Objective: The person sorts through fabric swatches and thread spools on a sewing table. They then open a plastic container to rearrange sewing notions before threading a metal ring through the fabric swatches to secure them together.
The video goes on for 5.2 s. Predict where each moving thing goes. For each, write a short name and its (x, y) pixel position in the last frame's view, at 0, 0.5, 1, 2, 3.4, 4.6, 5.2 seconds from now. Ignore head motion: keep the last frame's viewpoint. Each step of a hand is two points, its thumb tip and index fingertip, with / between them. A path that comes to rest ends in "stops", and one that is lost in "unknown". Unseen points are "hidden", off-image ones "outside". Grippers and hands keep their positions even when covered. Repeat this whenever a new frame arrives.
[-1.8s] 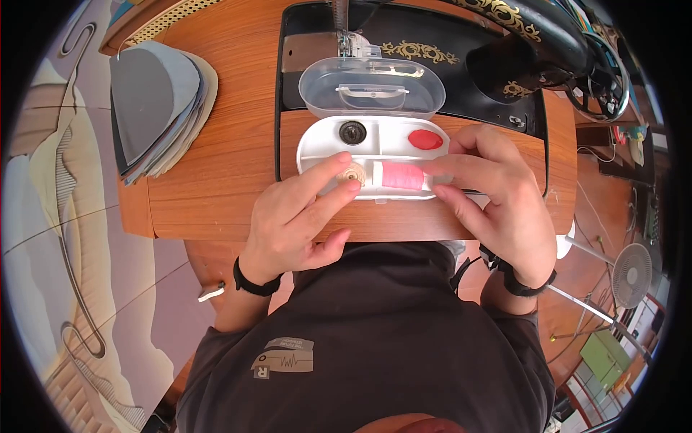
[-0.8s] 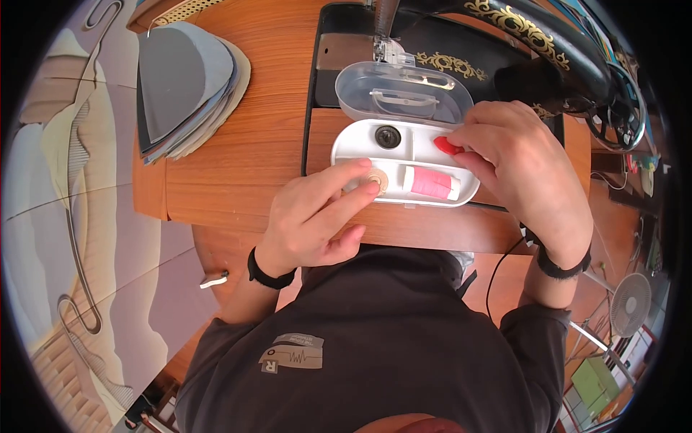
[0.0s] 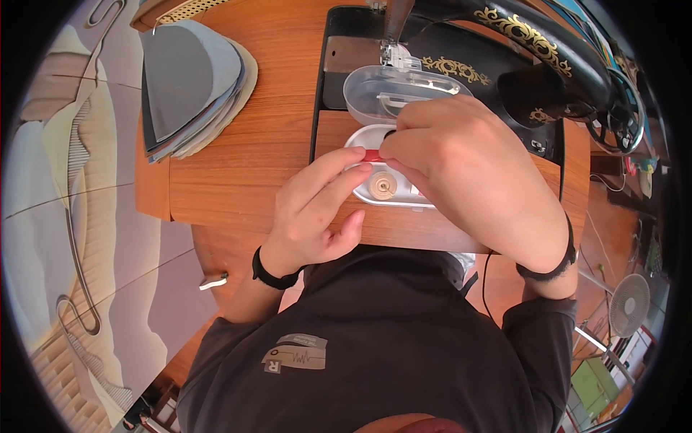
cream thread bobbin: (383, 185) (383, 185) (388, 187) (367, 179) stops
peach thread bobbin: hidden (491, 167) (496, 165) (398, 181) (398, 181) hidden hidden
metal thread snips: hidden hidden hidden hidden (459, 153) (521, 173) (517, 170)
left hand: (356, 207)/(364, 166) (362, 209)/(374, 160) (360, 213)/(387, 192) (355, 211)/(366, 182) (352, 193)/(338, 126) (416, 191)/(428, 180) (424, 190)/(427, 179)
right hand: (414, 164)/(407, 151) (518, 165)/(514, 143) (496, 179)/(496, 155) (466, 171)/(457, 154) (508, 174)/(502, 149) (545, 208)/(548, 191) (542, 204)/(543, 189)

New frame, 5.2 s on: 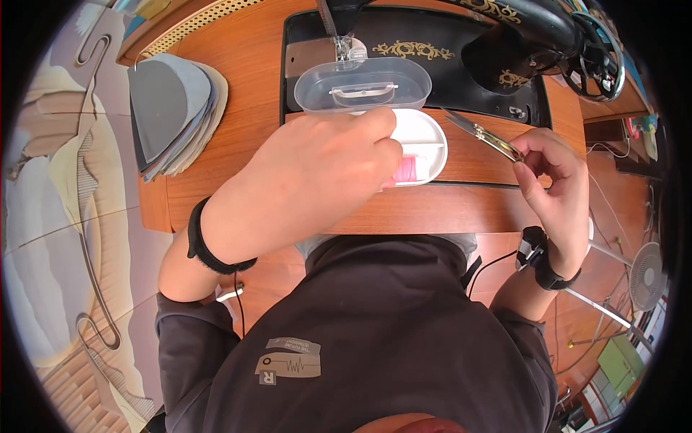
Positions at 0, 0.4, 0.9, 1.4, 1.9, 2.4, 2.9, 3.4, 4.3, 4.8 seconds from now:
pink thread spool: (404, 169) (403, 166) (410, 132) (410, 130) (404, 131) stops
cream thread bobbin: (328, 170) (328, 170) (328, 170) (328, 170) (328, 170) (328, 170) (328, 170) (328, 170) (324, 159) (326, 128)
metal thread snips: (486, 136) (486, 136) (486, 139) (487, 139) (424, 163) (408, 164) (395, 160) (397, 159) (390, 161) (390, 161)
left hand: (376, 171)/(376, 159) (381, 165)/(378, 154) (394, 144)/(389, 131) (376, 150)/(386, 130) (340, 187)/(358, 166) (329, 184)/(346, 166) (330, 182)/(349, 161) (319, 187)/(347, 161) (306, 181)/(319, 146) (311, 143)/(327, 114)
right hand: (519, 168)/(519, 152) (518, 168)/(517, 152) (517, 170)/(516, 154) (517, 169)/(516, 153) (482, 175)/(473, 151) (460, 177)/(454, 152) (447, 173)/(438, 151) (443, 174)/(442, 158) (372, 180)/(365, 159) (368, 183)/(357, 161)

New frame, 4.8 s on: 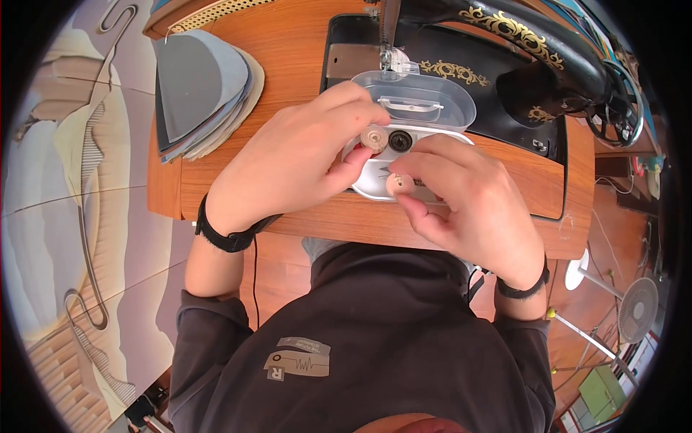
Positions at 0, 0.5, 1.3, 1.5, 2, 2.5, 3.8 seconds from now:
white plastic sewing box with clear hinged lid: (411, 133) (411, 133) (410, 147) (409, 146) (415, 140) (413, 163) (415, 167)
peach thread bobbin: (400, 184) (373, 184) stops
left hand: (359, 150)/(381, 124) (349, 148)/(365, 141) (353, 187)/(380, 147) (355, 184)/(346, 103) (371, 200)/(313, 85) (373, 214)/(394, 146) (376, 210)/(357, 105)
right hand: (413, 198)/(409, 177) (401, 195)/(392, 178) (473, 94)/(469, 69) (466, 99)/(462, 71) (485, 111)/(481, 67) (452, 220)/(466, 175) (450, 218)/(487, 139)

